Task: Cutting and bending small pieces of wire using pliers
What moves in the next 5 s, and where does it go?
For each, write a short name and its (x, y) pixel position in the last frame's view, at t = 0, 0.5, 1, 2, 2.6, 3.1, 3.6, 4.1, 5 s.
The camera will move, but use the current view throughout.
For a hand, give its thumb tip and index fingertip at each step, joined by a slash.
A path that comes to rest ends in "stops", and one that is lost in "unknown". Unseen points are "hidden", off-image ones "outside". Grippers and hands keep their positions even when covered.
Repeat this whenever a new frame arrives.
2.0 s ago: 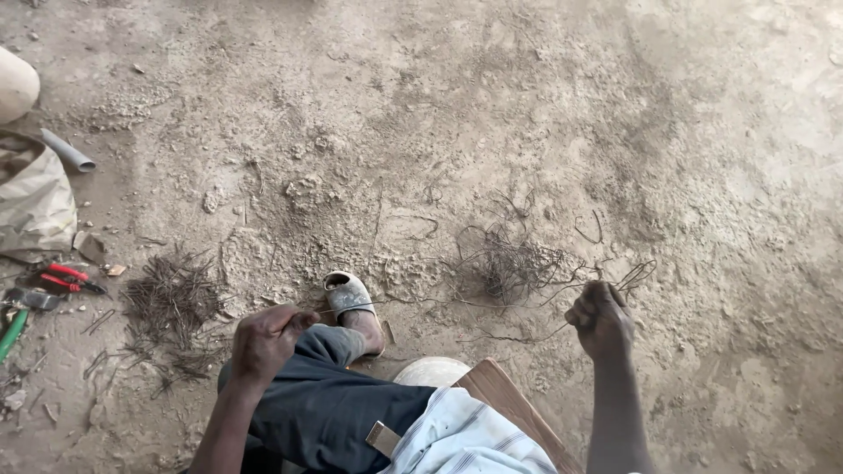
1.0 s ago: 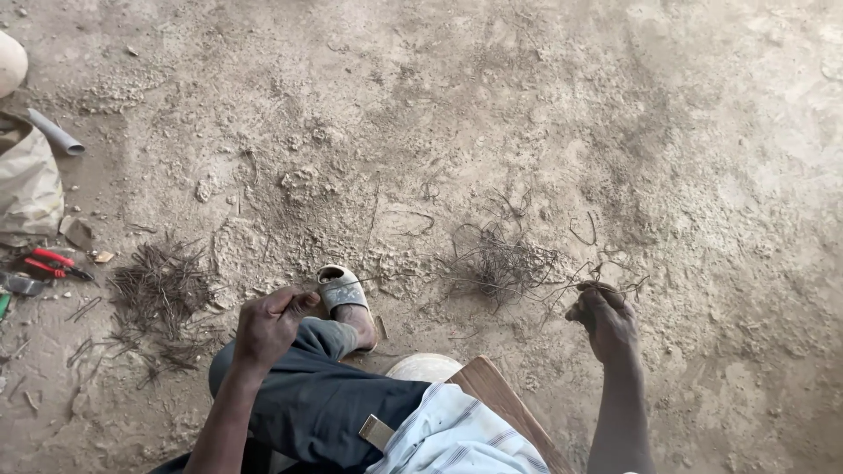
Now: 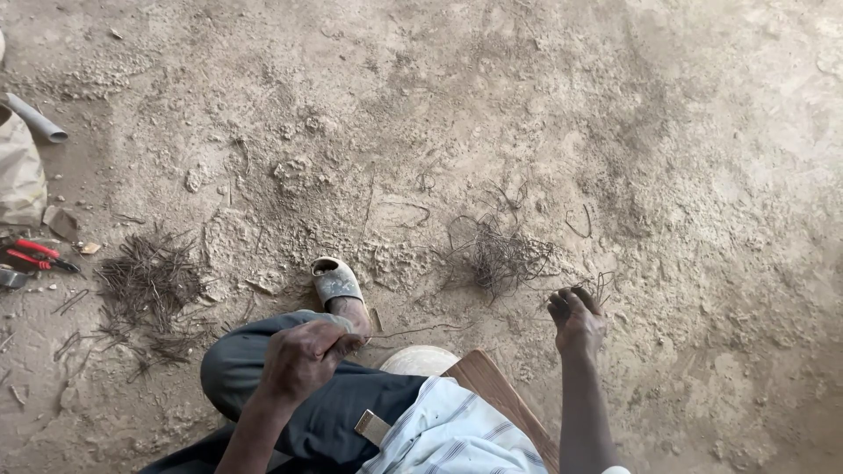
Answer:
long thin wire strand: (454, 327) (482, 351) (500, 377) (502, 372) (458, 359) (441, 349) (433, 346) (430, 320) (429, 291)
small tangle of bent wire: (591, 286) (585, 290) (580, 288) (637, 318) (559, 314) (547, 294) (540, 285) (570, 283) (583, 277)
left hand: (359, 341)/(344, 339) (378, 361)/(368, 357) (417, 401)/(385, 399) (411, 383)/(382, 386) (394, 368)/(375, 369) (346, 369)/(324, 375) (329, 372)/(306, 382) (324, 345)/(307, 358) (329, 339)/(324, 328)
right hand: (571, 294)/(578, 287) (581, 305)/(587, 296) (581, 308)/(587, 295) (633, 317)/(635, 312) (572, 331)/(556, 339) (565, 290)/(557, 289) (542, 287)/(541, 281) (569, 284)/(569, 280) (602, 282)/(593, 276)

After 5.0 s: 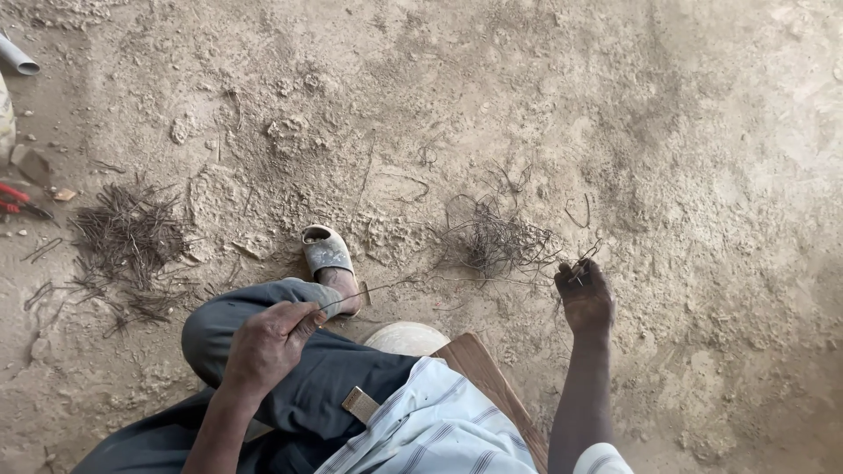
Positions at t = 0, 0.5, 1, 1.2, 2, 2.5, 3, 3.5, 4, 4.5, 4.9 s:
long thin wire strand: (424, 273) (437, 297) (452, 307) (451, 306) (470, 323) (456, 278) (430, 240) (417, 209) (427, 192) (431, 188) (434, 205)
small tangle of bent wire: (578, 261) (571, 266) (570, 263) (564, 261) (570, 261) (564, 270) (560, 284) (556, 295) stops
left hand: (320, 322)/(315, 310) (338, 337)/(335, 322) (347, 344)/(352, 327) (349, 343)/(354, 325) (371, 357)/(372, 344) (375, 326)/(374, 318) (349, 312)/(354, 307) (318, 315)/(324, 301) (308, 315)/(313, 307) (304, 306)/(318, 305) (306, 308)/(320, 306)
right hand: (598, 266)/(589, 260) (589, 264)/(593, 253) (582, 263)/(586, 254) (569, 272)/(578, 249) (587, 257)/(589, 258) (602, 269)/(608, 253) (538, 301)/(544, 293) (518, 290)/(521, 284) (511, 293)/(514, 287) (510, 292)/(512, 289) (576, 321)/(587, 320)

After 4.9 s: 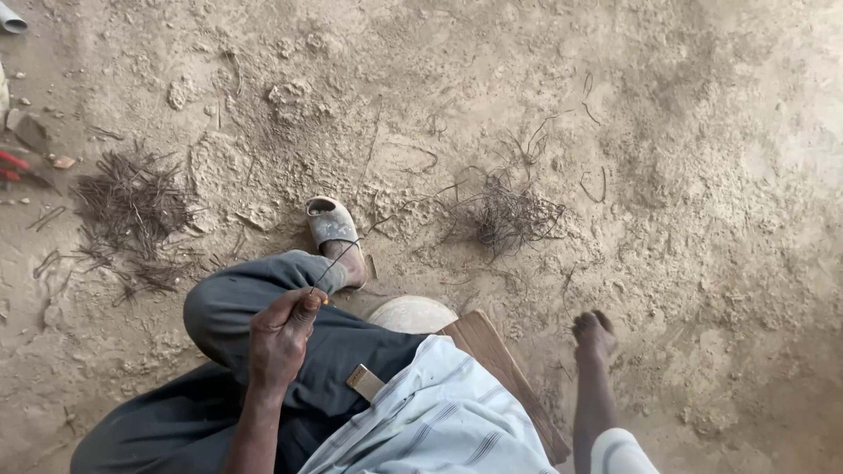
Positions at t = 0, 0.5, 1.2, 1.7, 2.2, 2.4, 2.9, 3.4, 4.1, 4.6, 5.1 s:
long thin wire strand: (448, 188) (468, 200) (483, 221) (545, 204) (513, 217) (552, 208) (458, 202) (439, 225) (426, 233) (440, 245) (418, 286)
left hand: (310, 294)/(324, 292) (335, 303)/(336, 283) (377, 315)/(381, 292) (392, 337)/(417, 300) (357, 330)/(384, 298) (361, 303)/(384, 271) (456, 246)/(432, 199) (435, 256)/(440, 240) (428, 242)/(436, 239) (433, 261)/(435, 258) (405, 310)/(395, 307)
right hand: (586, 307)/(598, 307) (600, 312)/(612, 317) (529, 191)/(518, 182) (581, 166)/(575, 165) (582, 169)/(582, 158) (621, 167)/(617, 159) (469, 236)/(467, 224) (443, 253)/(437, 242) (428, 251)/(422, 233) (448, 249)/(442, 243) (452, 294)/(438, 286)

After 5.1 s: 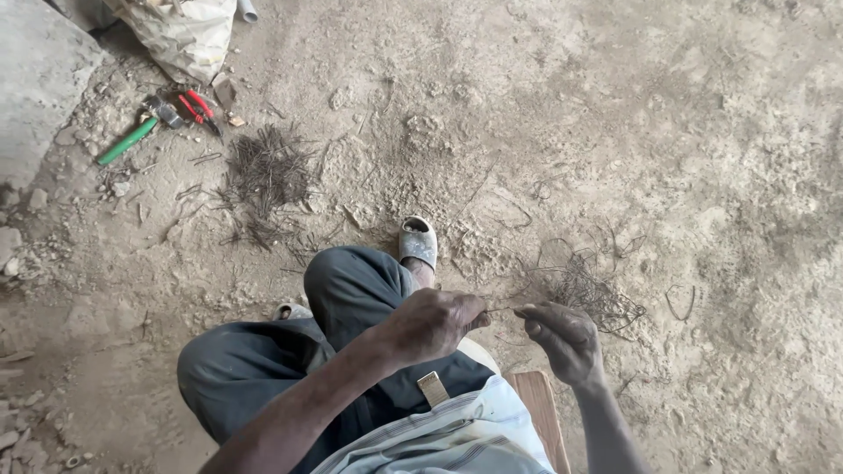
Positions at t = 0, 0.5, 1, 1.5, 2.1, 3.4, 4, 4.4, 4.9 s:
long thin wire strand: (503, 309) (502, 343) (485, 339) (488, 325) (477, 347) (461, 322) (460, 313) (462, 307) (467, 290)
left hand: (485, 324)/(477, 318) (482, 363)/(484, 341) (449, 353)/(450, 355) (471, 332)/(486, 322) (466, 362)/(474, 360) (433, 328)/(434, 334) (447, 320)/(454, 319) (452, 308)/(462, 306) (460, 295)/(469, 291)
right hand: (531, 330)/(519, 318) (532, 349)/(515, 343) (509, 342)/(498, 338) (506, 333)/(487, 326) (499, 339)/(479, 342) (495, 311)/(470, 311) (490, 305)/(464, 306) (487, 310)/(465, 309) (487, 306)/(475, 291)

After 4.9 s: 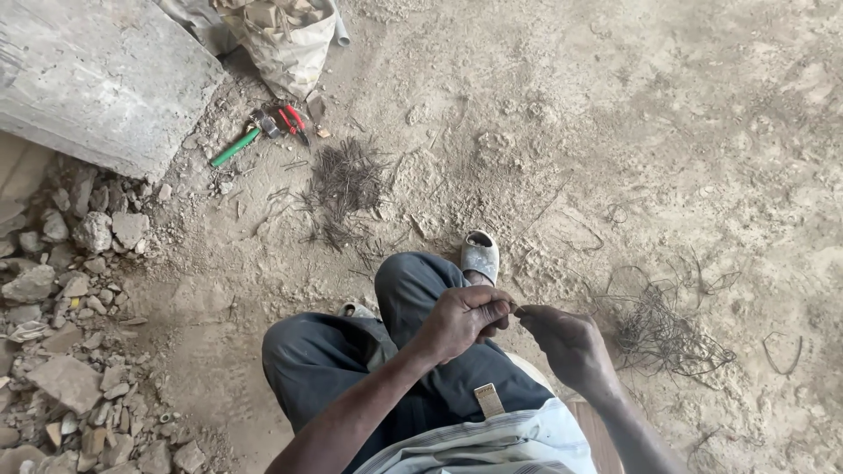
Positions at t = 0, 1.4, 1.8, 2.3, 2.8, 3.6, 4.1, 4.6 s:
long thin wire strand: (514, 308) (535, 264) (539, 275) (562, 285) (587, 299) (586, 305) (591, 310) (596, 309)
left hand: (504, 312)/(515, 309) (527, 274)/(534, 269) (538, 291)/(543, 283) (569, 315)/(563, 285) (594, 313)/(597, 304) (589, 313)/(592, 310) (601, 316)/(595, 321) (601, 321)/(607, 317)
right hand: (533, 327)/(522, 311) (533, 297)/(534, 273) (543, 287)/(542, 267) (579, 265)/(569, 253) (654, 289)/(635, 279) (625, 299)/(625, 291) (624, 305)/(628, 300) (651, 292)/(654, 288)

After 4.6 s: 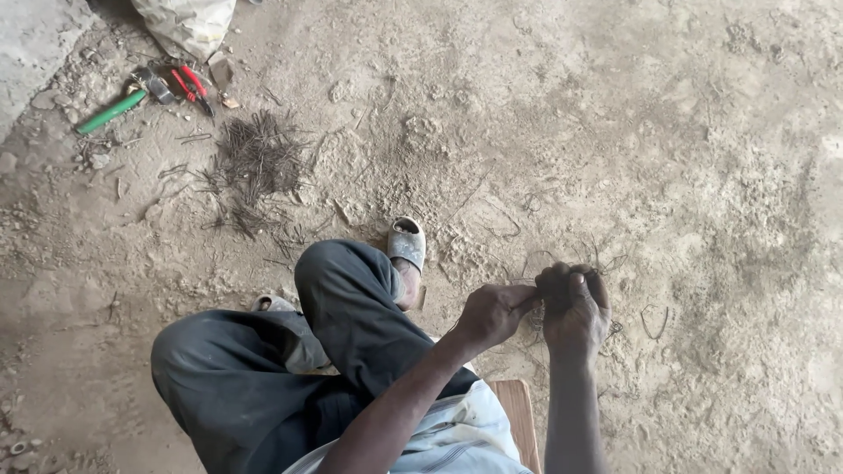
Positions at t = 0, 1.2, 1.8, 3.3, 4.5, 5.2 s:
long thin wire strand: (532, 292) (552, 283) (514, 226) (309, 98) (288, 145) (291, 129)
orange-handled pliers: hidden hidden hidden (397, 238) (331, 174) (339, 178)
left hand: (537, 303)/(542, 299) (537, 284)/(559, 278) (554, 229)/(553, 221) (402, 245)/(401, 245) (350, 193)/(346, 189) (353, 195)/(346, 199)
right hand: (578, 273)/(581, 270) (587, 276)/(582, 272) (701, 279)/(704, 271) (514, 9)/(511, 0) (394, 107)/(387, 103) (383, 98)/(376, 94)

